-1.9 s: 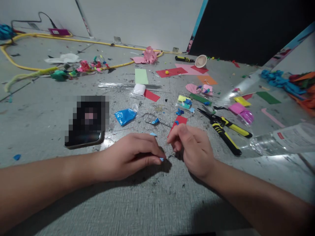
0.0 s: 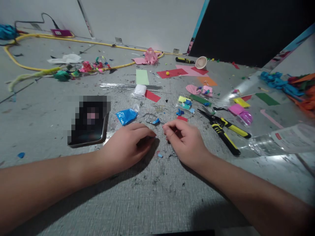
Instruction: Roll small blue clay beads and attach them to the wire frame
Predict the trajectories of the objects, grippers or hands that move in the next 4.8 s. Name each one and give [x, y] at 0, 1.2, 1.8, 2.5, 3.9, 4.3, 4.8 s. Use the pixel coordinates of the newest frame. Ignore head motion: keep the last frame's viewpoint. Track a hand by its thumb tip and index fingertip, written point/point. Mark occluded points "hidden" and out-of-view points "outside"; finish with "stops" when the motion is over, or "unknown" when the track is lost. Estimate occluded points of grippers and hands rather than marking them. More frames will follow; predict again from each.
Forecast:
light blue clay bud: [160, 155] [160, 155] [160, 155] hidden hidden [158, 142] [159, 140]
small light blue clay piece: hidden hidden [155, 145] [154, 150] [161, 136] [165, 135] [166, 139]
left hand: [151, 140]/[154, 141] [159, 147]/[158, 154] [159, 148]/[154, 150] [154, 150]/[150, 157] unknown
right hand: [165, 127]/[164, 133] [158, 144]/[157, 147] [159, 147]/[150, 146] [151, 153]/[157, 148] [161, 138]/[158, 140] [169, 138]/[162, 141] [159, 143]/[161, 144]

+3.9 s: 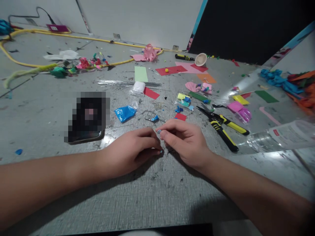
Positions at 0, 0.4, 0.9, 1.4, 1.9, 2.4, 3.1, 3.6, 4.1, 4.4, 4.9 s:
light blue clay bud: hidden [156, 138] [157, 136] [153, 128] [149, 123] stops
right hand: [159, 134]/[156, 136] [167, 134]/[160, 137] [157, 139]/[159, 140] [164, 137]/[156, 135] [158, 148]/[148, 122] [155, 151]/[146, 122] [151, 154]/[144, 120] [149, 162]/[146, 119] [146, 167]/[147, 119] [146, 169]/[147, 120] [152, 152]/[145, 125]

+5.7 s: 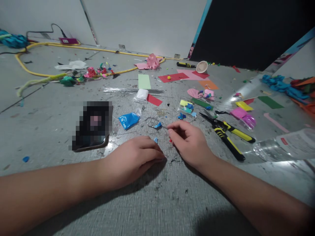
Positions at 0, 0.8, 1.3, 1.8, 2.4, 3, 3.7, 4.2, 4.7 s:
light blue clay bud: [160, 145] [160, 156] stops
left hand: [159, 157]/[165, 162] [154, 142]/[156, 143] [154, 145]/[157, 146] [159, 145]/[160, 147] [155, 140]/[158, 143] [157, 140]/[158, 142] [159, 142]/[158, 143] [156, 142]/[160, 138] [152, 139]/[155, 142]
right hand: [168, 131]/[166, 131] [163, 140]/[160, 142] [160, 145]/[161, 149] [161, 145]/[162, 149] [168, 130]/[170, 141] [161, 142]/[155, 142] [164, 136]/[164, 140] [165, 138]/[164, 143] [164, 138]/[163, 138]

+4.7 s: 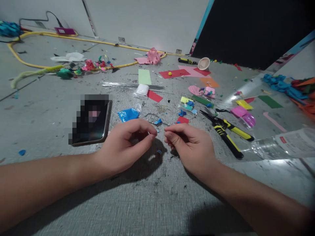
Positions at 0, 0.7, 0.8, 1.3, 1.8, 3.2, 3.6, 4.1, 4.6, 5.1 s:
light blue clay bud: [159, 152] [159, 152] [159, 152] [159, 152] [159, 152] [159, 152] [160, 152] [164, 145] [161, 139] [162, 139]
small light blue clay piece: hidden hidden hidden hidden hidden [160, 140] [162, 136] [168, 139] [175, 143] [176, 143]
left hand: [152, 135]/[155, 138] [162, 147]/[161, 154] [161, 146]/[160, 152] [158, 144]/[159, 151] [159, 142]/[157, 152] [157, 141]/[156, 148] [155, 156]/[160, 154] [162, 146]/[166, 150] [163, 140]/[163, 143] [165, 143]/[165, 144]
right hand: [165, 134]/[163, 134] [161, 145]/[157, 145] [161, 144]/[158, 144] [159, 147]/[154, 148] [158, 143]/[156, 145] [163, 139]/[160, 144] [162, 136]/[162, 141] [175, 126]/[169, 137] [175, 143]/[163, 154] [175, 143]/[161, 154]

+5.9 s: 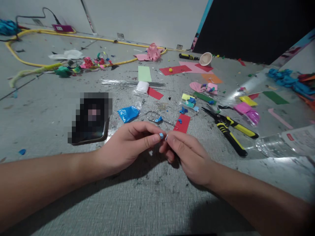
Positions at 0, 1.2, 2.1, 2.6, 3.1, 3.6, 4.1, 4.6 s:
light blue clay bud: [161, 135] [162, 135] [163, 142] [164, 144] [164, 145] [164, 150] [164, 150] [163, 155]
left hand: [168, 138]/[165, 143] [168, 140]/[169, 140] [168, 146]/[165, 148] [168, 149]/[165, 151] [168, 150]/[166, 154] [168, 155]/[167, 157] [167, 155]/[169, 158] [169, 164]/[167, 163]
right hand: [166, 137]/[162, 156] [165, 135]/[160, 155] [167, 145]/[170, 156] [167, 147]/[171, 159] [167, 148]/[176, 161] [167, 156]/[187, 169] [165, 154]/[185, 169] [171, 135]/[183, 147]

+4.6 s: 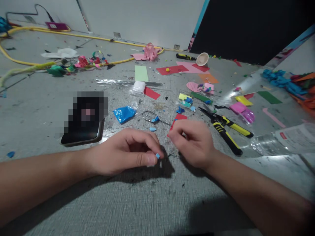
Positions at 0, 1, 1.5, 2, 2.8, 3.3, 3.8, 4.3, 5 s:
small light blue clay piece: [153, 129] [153, 131] [153, 137] hidden hidden hidden hidden [152, 151] [161, 133]
left hand: [163, 164]/[162, 163] [153, 134]/[152, 134] [156, 140]/[160, 138] [153, 138]/[155, 139] [154, 137]/[159, 141] [158, 140]/[154, 148] [152, 148]/[148, 150] [151, 154]/[144, 158] [157, 151]/[160, 149]
right hand: [167, 135]/[178, 147] [156, 132]/[156, 137] [158, 139]/[157, 144] [167, 123]/[167, 130] [158, 136]/[158, 138] [158, 145]/[145, 144] [155, 144]/[146, 145] [147, 154]/[154, 147] [158, 132]/[163, 136]

